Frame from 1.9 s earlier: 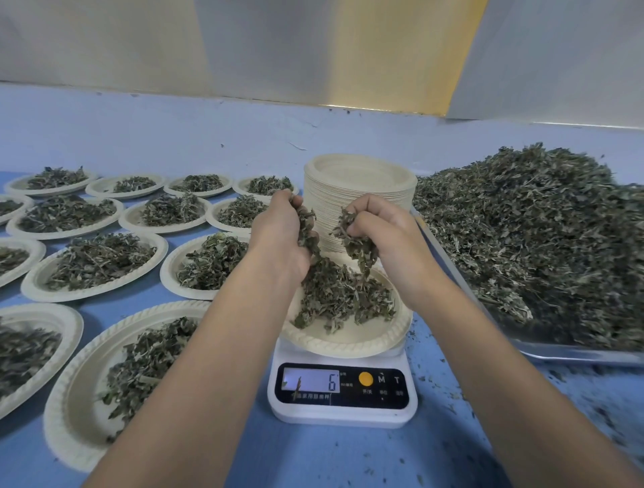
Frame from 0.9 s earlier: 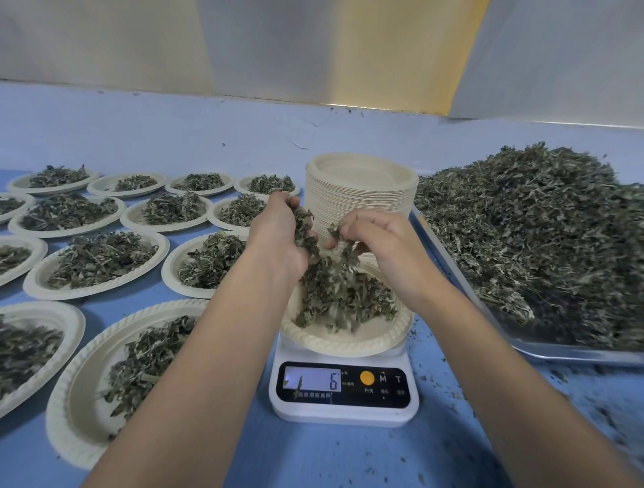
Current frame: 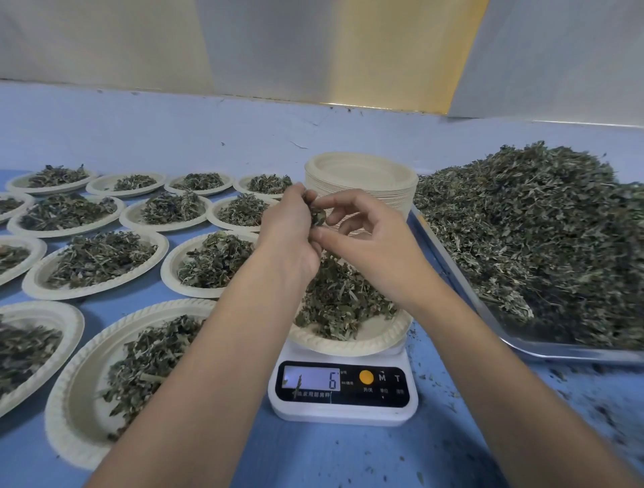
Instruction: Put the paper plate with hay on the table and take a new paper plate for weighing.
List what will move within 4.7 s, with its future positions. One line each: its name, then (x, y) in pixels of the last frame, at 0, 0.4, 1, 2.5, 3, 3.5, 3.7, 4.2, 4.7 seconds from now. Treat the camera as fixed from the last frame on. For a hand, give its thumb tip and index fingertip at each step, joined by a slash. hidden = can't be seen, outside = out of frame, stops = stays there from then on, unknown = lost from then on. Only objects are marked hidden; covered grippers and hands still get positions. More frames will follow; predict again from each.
left hand: (304, 188)/(313, 197) (306, 176)/(322, 191) (304, 171)/(318, 179) (506, 211)/(535, 221) (501, 228)/(511, 214) (510, 195)/(515, 224) (516, 205)/(506, 213) (496, 194)/(503, 198) (315, 202)/(339, 196)
right hand: (311, 233)/(313, 206) (327, 216)/(331, 210) (333, 211)/(339, 207) (532, 251)/(520, 226) (505, 240)/(510, 220) (503, 224)/(493, 218) (515, 230)/(513, 208) (496, 225)/(483, 208) (402, 225)/(381, 213)

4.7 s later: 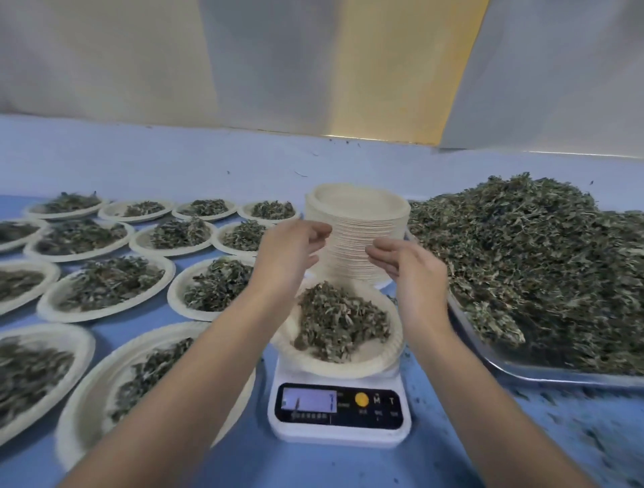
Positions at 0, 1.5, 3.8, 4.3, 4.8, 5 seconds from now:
paper plate with hay: (337, 327) (214, 268) hidden outside hidden hidden
left hand: (313, 232)/(335, 226) (164, 260)/(181, 234) outside (44, 146)/(68, 138) (261, 184)/(278, 168) (280, 200)/(296, 183)
right hand: (394, 253)/(374, 242) (278, 237)/(263, 222) unknown

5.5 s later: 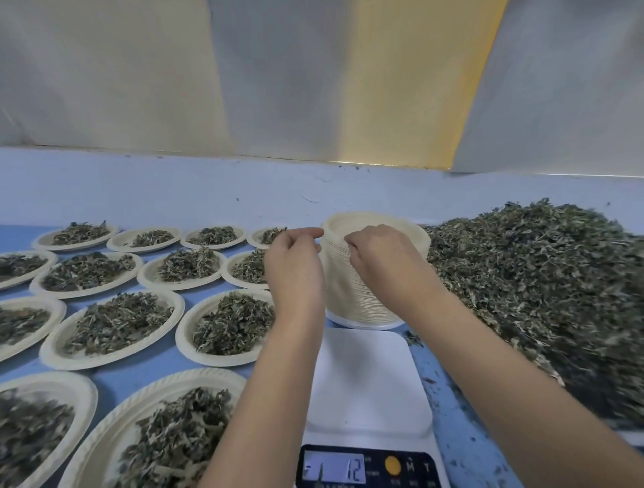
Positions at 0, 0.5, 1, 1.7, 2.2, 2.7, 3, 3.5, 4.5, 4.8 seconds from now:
beige paper plate: (376, 232) (358, 220) (376, 320) (362, 373) stops
left hand: (303, 245)/(322, 230) (304, 229)/(313, 244) (289, 282)/(309, 304) (272, 323)/(279, 355) (275, 302)/(273, 334) (440, 258)/(459, 262) (463, 238)/(495, 247) (445, 235)/(474, 237) (447, 240)/(471, 245) (445, 240)/(467, 244)
right hand: (361, 244)/(356, 250) (343, 262)/(335, 252) (442, 283)/(425, 260) (438, 331)/(408, 342) (458, 316)/(433, 300) (483, 342)/(522, 323) (458, 318)/(516, 296) (454, 302)/(482, 262) (456, 308)/(454, 295) (458, 307)/(454, 287)

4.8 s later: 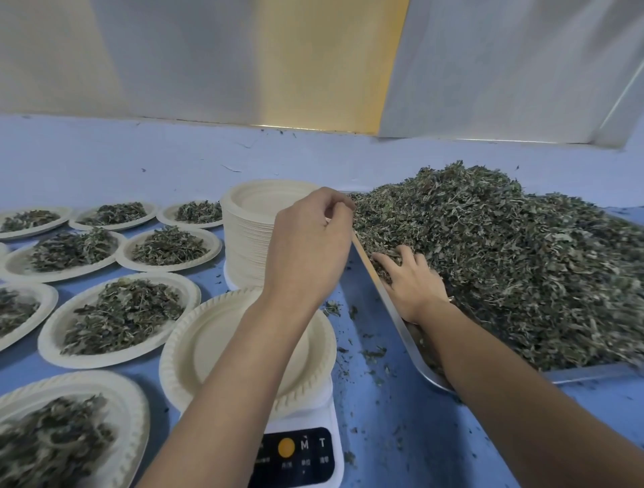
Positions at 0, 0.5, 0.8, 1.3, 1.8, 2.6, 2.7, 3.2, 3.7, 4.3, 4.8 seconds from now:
handful of hay: hidden (398, 265) (417, 279) (423, 216) (246, 267) (229, 257) (229, 260) (207, 272) (194, 261) (190, 259) (188, 259)
left hand: (341, 202)/(363, 205) (343, 205)/(367, 208) (341, 210)/(368, 213) (334, 242)/(342, 246) (196, 205)/(240, 225) (230, 243)/(245, 248) (229, 246)/(243, 248) (179, 230)/(196, 246) (164, 220)/(181, 235) (164, 223)/(178, 234) (162, 225)/(177, 235)
right hand: (378, 273)/(376, 253) (381, 270)/(387, 268) (421, 244)/(416, 256) (436, 194)/(417, 190) (246, 227)/(238, 244) (227, 239)/(230, 253) (229, 244)/(233, 251) (255, 244)/(257, 268) (234, 268)/(258, 297) (234, 244)/(221, 247) (251, 270)/(232, 289)

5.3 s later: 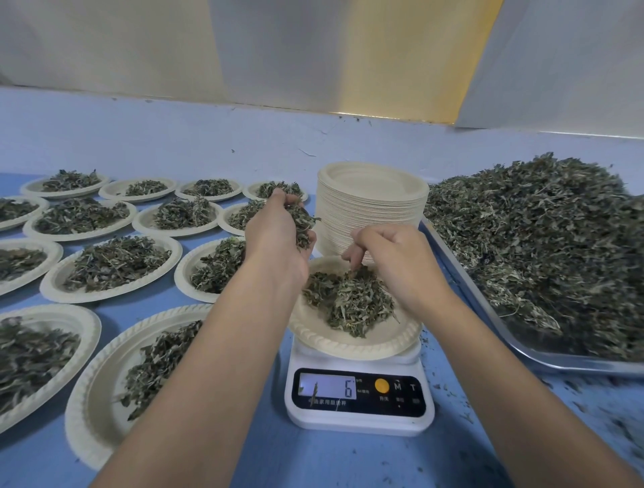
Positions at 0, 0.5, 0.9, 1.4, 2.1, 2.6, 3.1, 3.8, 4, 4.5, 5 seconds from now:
handful of hay: (302, 223) (331, 233) (337, 231) (307, 228) (302, 230) (302, 232) (330, 230) (309, 231) (306, 227) (311, 232) (328, 226)
left hand: (285, 193)/(298, 201) (314, 202)/(327, 203) (317, 206)/(336, 215) (289, 202)/(307, 206) (288, 208)/(303, 210) (291, 212)/(304, 212) (318, 206)/(335, 210) (298, 207)/(313, 207) (293, 204)/(310, 204) (301, 206)/(324, 204) (314, 206)/(332, 208)
right hand: (354, 235)/(349, 267) (318, 247)/(317, 211) (328, 236)/(324, 224) (352, 228)/(349, 225) (345, 230)/(334, 228) (347, 232)/(345, 243) (319, 241)/(316, 215) (364, 211)/(364, 208) (360, 219)/(357, 222) (362, 225)/(351, 242) (321, 240)/(321, 215)

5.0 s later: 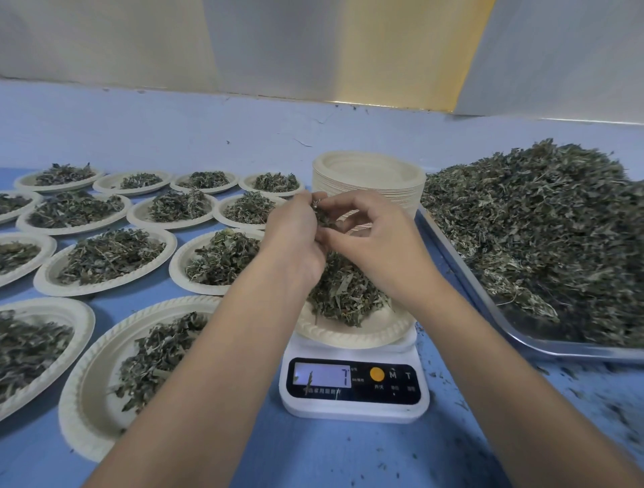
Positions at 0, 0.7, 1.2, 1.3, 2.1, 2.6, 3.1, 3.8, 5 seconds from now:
beige paper plate: (350, 298) (350, 298) (350, 298) (350, 298) (350, 298) (350, 298) (350, 298) (350, 298) (199, 191)
handful of hay: (322, 215) (351, 225) (485, 246) (496, 254) (511, 269) hidden hidden hidden hidden
left hand: (308, 196)/(326, 196) (344, 197)/(360, 192) (482, 218)/(500, 212) (499, 229)/(511, 223) (514, 258)/(511, 239) (510, 231)/(497, 242) (484, 224)/(497, 223) (280, 238)/(296, 219) (146, 187)/(146, 185)
right hand: (315, 229)/(314, 203) (348, 213)/(343, 203) (486, 230)/(491, 225) (498, 241)/(502, 236) (531, 255)/(524, 236) (522, 257)/(504, 242) (506, 237)/(487, 217) (400, 243)/(382, 236) (257, 203)/(251, 205)

